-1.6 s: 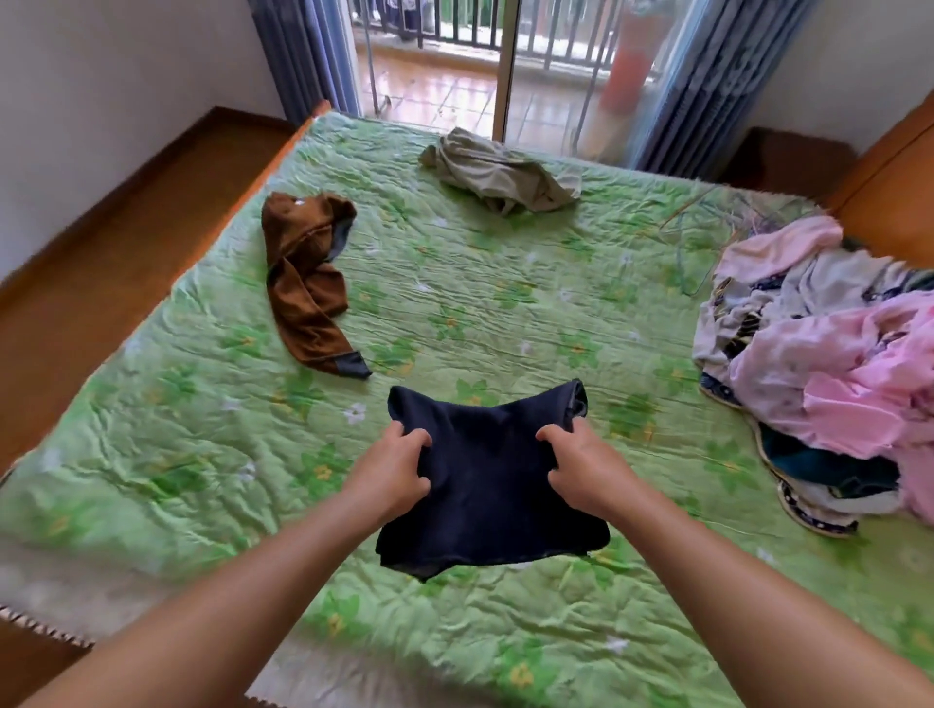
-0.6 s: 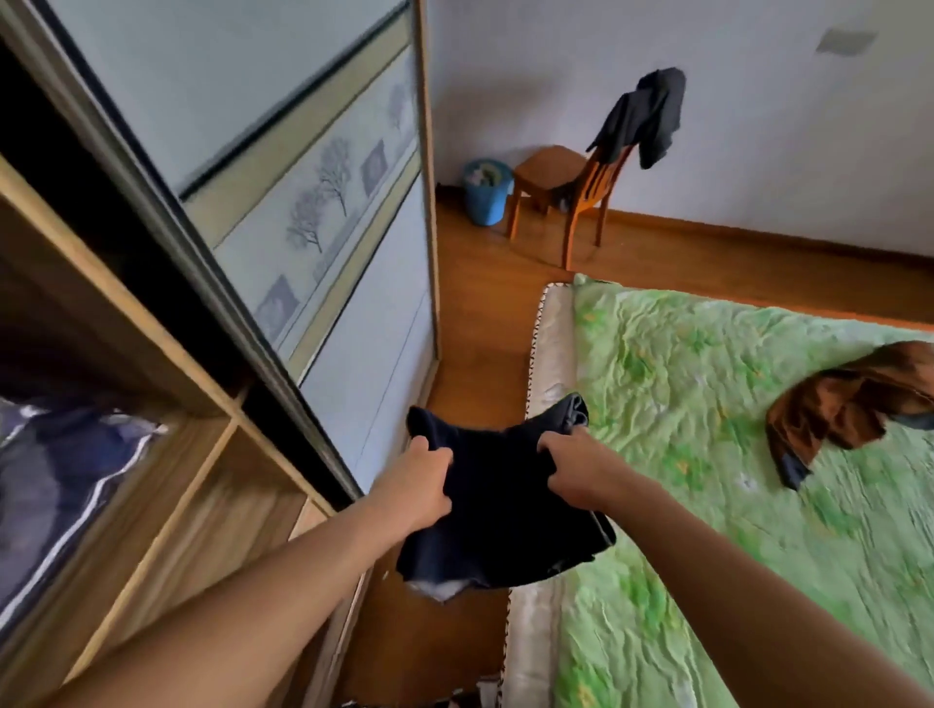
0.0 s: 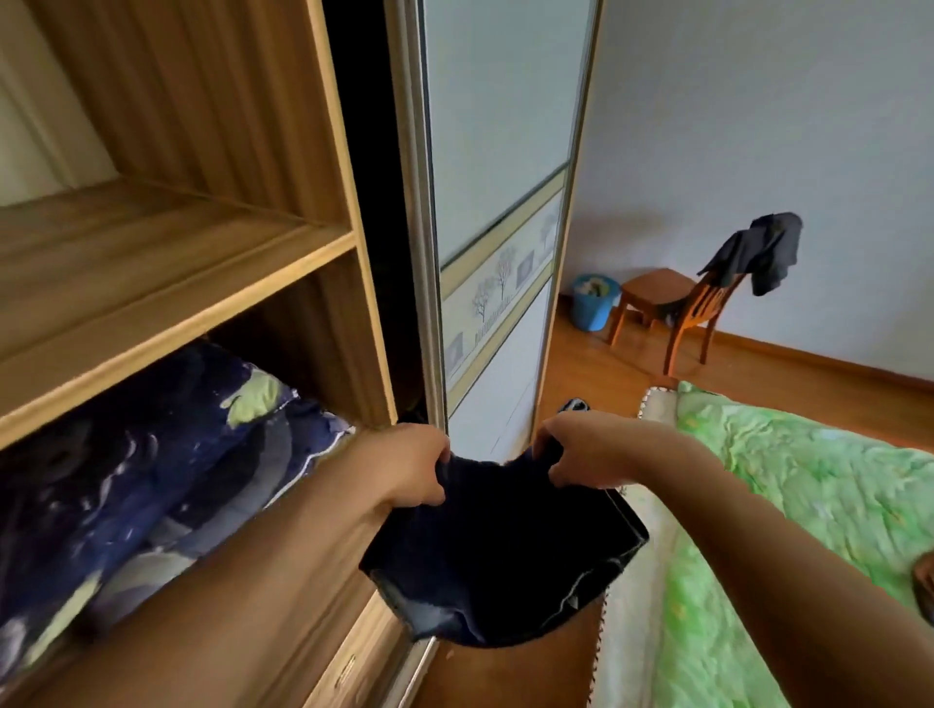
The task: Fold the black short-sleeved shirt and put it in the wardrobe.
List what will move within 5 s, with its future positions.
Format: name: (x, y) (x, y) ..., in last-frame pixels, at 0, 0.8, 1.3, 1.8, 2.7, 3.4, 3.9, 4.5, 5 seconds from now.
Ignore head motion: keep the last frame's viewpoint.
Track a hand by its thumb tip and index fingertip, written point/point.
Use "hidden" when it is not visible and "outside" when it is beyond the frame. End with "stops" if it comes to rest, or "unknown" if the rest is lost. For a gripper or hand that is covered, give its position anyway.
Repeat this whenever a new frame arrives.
black short-sleeved shirt: (504, 547) (206, 254) (34, 254) outside outside outside outside stops
left hand: (440, 494)/(445, 463) (34, 204)/(25, 168) outside outside outside outside outside (187, 266)/(174, 262) (435, 386)/(414, 381)
right hand: (547, 471)/(537, 463) (246, 130)/(224, 131) (123, 210)/(123, 172) (18, 256)/(68, 226) (13, 217)/(52, 196) (7, 206)/(49, 188) (101, 236)/(117, 229) (322, 244)/(332, 222) (593, 403)/(608, 384)

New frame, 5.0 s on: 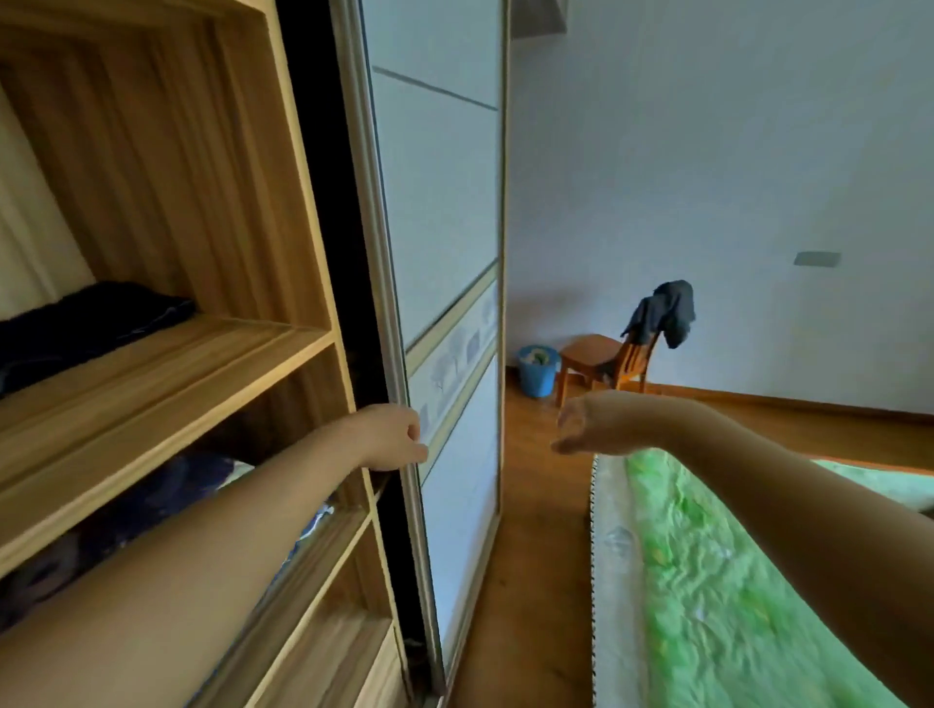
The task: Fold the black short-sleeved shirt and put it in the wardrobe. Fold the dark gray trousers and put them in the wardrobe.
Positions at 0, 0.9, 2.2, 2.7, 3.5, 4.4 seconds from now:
left hand: (427, 449)/(408, 449) (586, 380)/(581, 373) (627, 293)/(626, 293) (642, 285)/(640, 285) (664, 277)/(667, 278) (689, 287)/(691, 287)
right hand: (550, 445)/(560, 432) (659, 390)/(668, 385) (661, 299)/(668, 300) (671, 295)/(680, 297) (687, 296)/(699, 300) (700, 307)/(698, 306)

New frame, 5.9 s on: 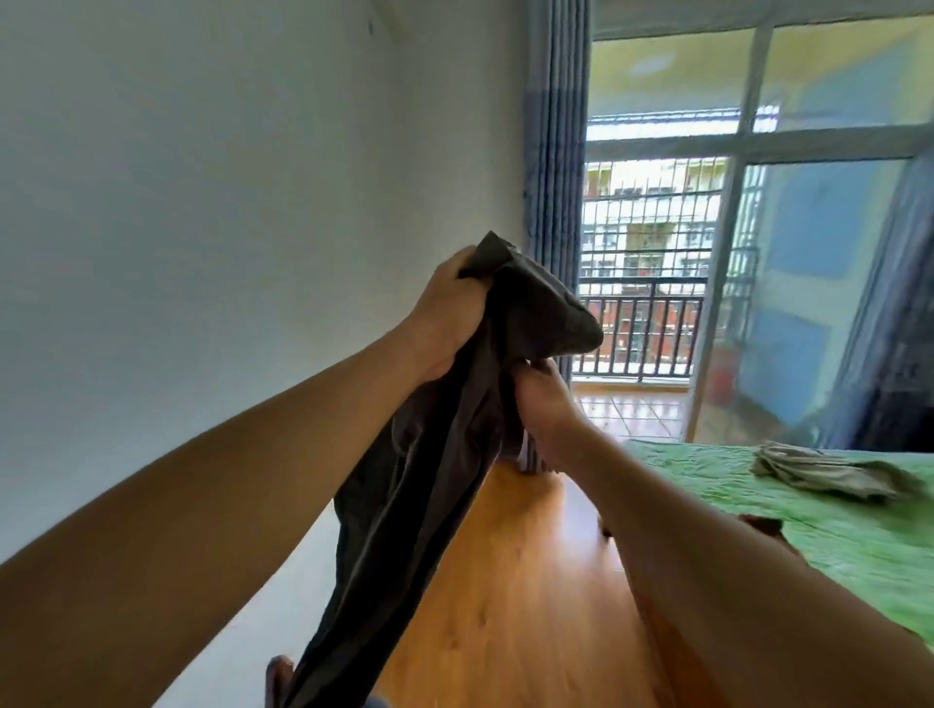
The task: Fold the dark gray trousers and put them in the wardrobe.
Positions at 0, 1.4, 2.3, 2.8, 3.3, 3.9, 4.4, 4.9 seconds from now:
dark gray trousers: (445, 431) outside outside outside outside outside outside outside
left hand: (492, 271)/(512, 260) outside outside outside outside outside outside outside
right hand: (506, 373)/(490, 356) outside outside outside outside outside outside outside

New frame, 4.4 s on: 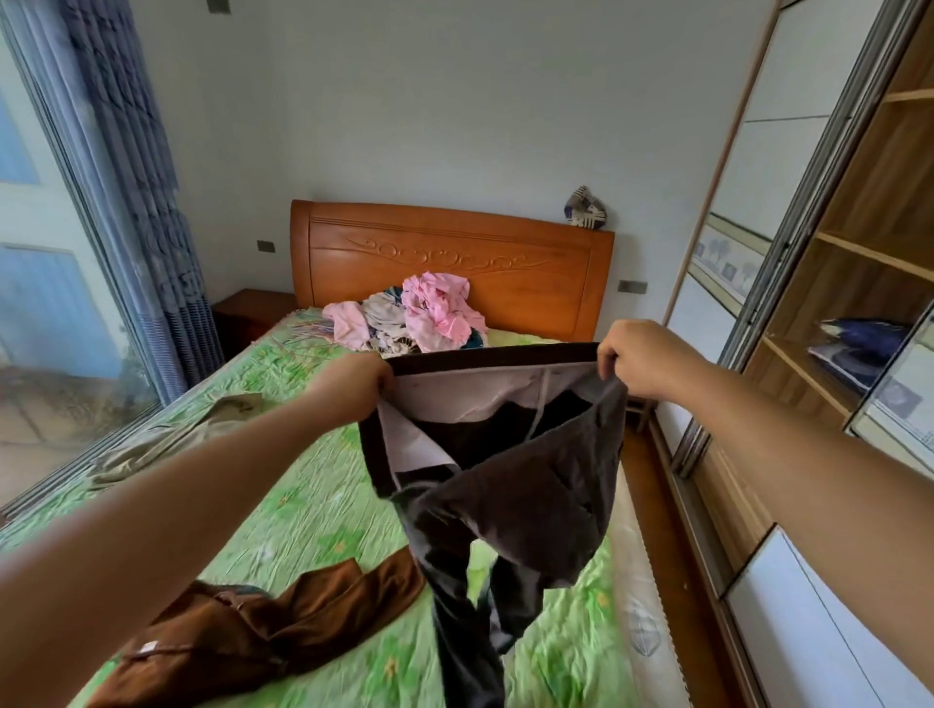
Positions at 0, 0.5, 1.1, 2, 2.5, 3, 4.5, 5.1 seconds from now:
dark gray trousers: (496, 496) (440, 466) (440, 466) (500, 331) (504, 358) (490, 394) (434, 370) (496, 371)
left hand: (360, 386)/(391, 392) (365, 307)/(385, 317) (312, 342)/(310, 348) (309, 111)/(311, 123) (463, 165)/(458, 172) (515, 266)/(488, 226) (433, 230)/(444, 196) (414, 200)/(422, 158)
right hand: (628, 361)/(605, 383) (590, 452)/(612, 435) (586, 355)/(581, 360) (725, 117)/(703, 158) (583, 185)/(560, 170) (534, 241)/(501, 212) (566, 294)/(570, 307) (581, 206)/(585, 174)

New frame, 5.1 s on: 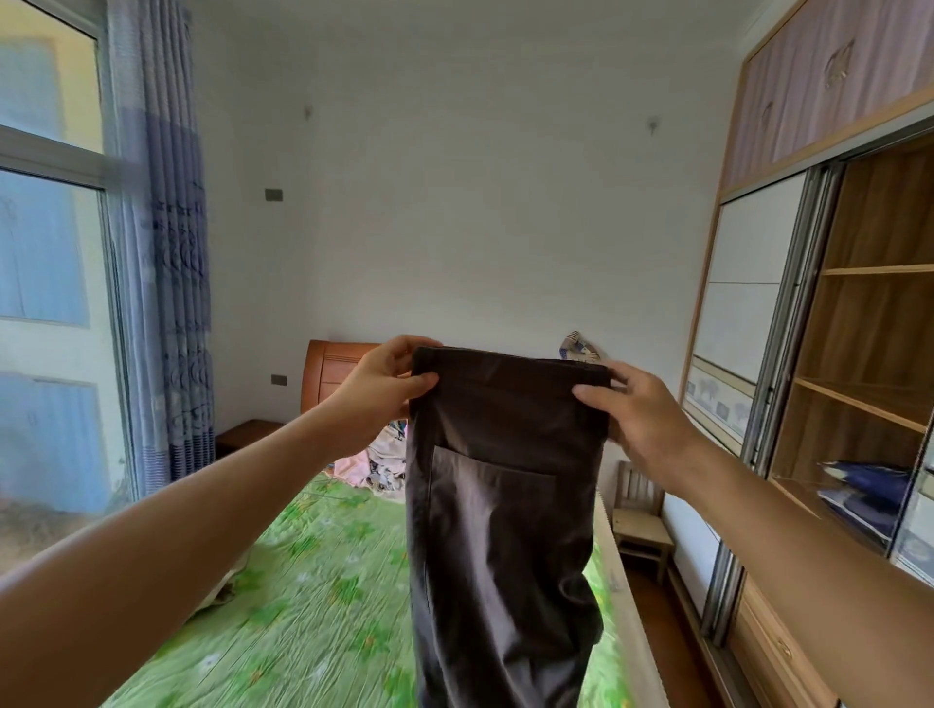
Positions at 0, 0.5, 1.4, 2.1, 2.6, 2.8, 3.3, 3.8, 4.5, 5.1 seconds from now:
dark gray trousers: (504, 540) (521, 552) (595, 549) (582, 548) (550, 550) (540, 534) (650, 437) outside outside outside
left hand: (432, 381)/(441, 350) (533, 388)/(529, 366) (569, 348)/(560, 337) (587, 359)/(568, 346) (460, 390)/(460, 373) (475, 351)/(480, 331) (559, 242)/(581, 242) (517, 543)/(517, 531) (504, 570)/(491, 546) outside
right hand: (573, 391)/(574, 365) (568, 356)/(573, 338) (680, 547)/(653, 527) (639, 484)/(620, 480) (602, 373)/(594, 355) (626, 369)/(619, 350) (778, 273)/(733, 267) (611, 559)/(613, 556) (554, 598)/(576, 573) outside

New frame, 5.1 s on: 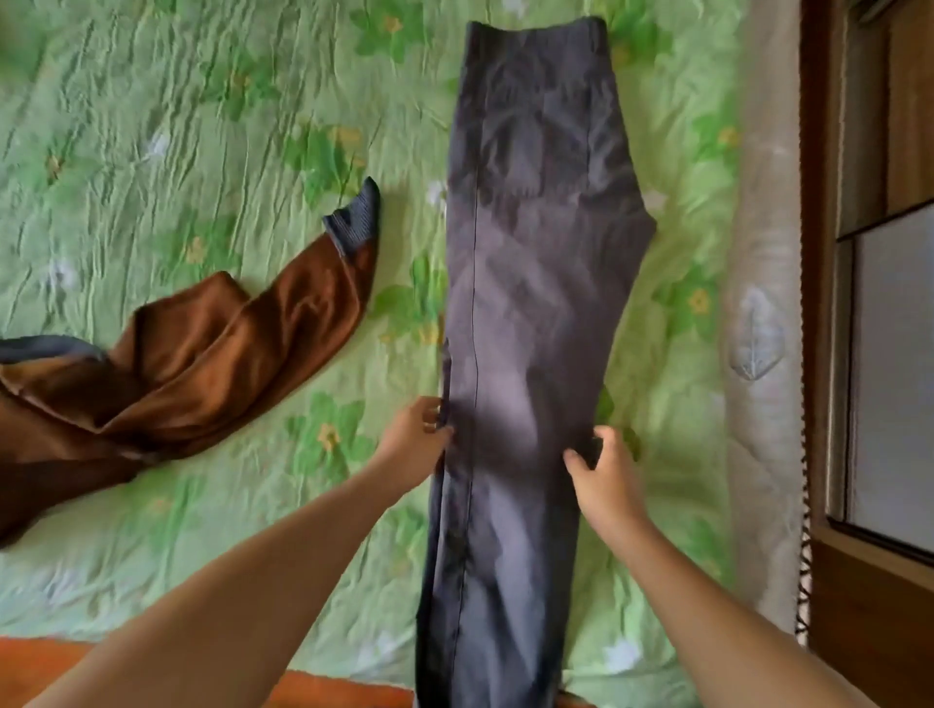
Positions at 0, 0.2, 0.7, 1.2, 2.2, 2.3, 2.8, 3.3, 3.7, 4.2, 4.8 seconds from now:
dark gray trousers: (522, 350) (521, 373) (515, 415) (507, 445) (508, 453) (511, 439) (523, 298) (527, 310) (519, 400) (517, 415) (522, 375)
left hand: (443, 432)/(440, 406) (458, 455)/(448, 425) (438, 476)/(420, 498) (433, 585)/(437, 589) (387, 600)/(427, 574) (386, 565)/(424, 544) (470, 367)/(481, 380) (447, 445)/(457, 441) (433, 574)/(443, 578) (460, 427)/(469, 402) (490, 384)/(485, 334)
right hand: (564, 455)/(587, 439) (561, 471)/(576, 480) (558, 526)/(568, 515) (528, 618)/(535, 609) (565, 634)/(528, 601) (562, 598)/(533, 578) (555, 365)/(522, 381) (548, 442)/(543, 444) (533, 575)/(531, 558) (545, 434)/(532, 401) (525, 395)/(538, 344)

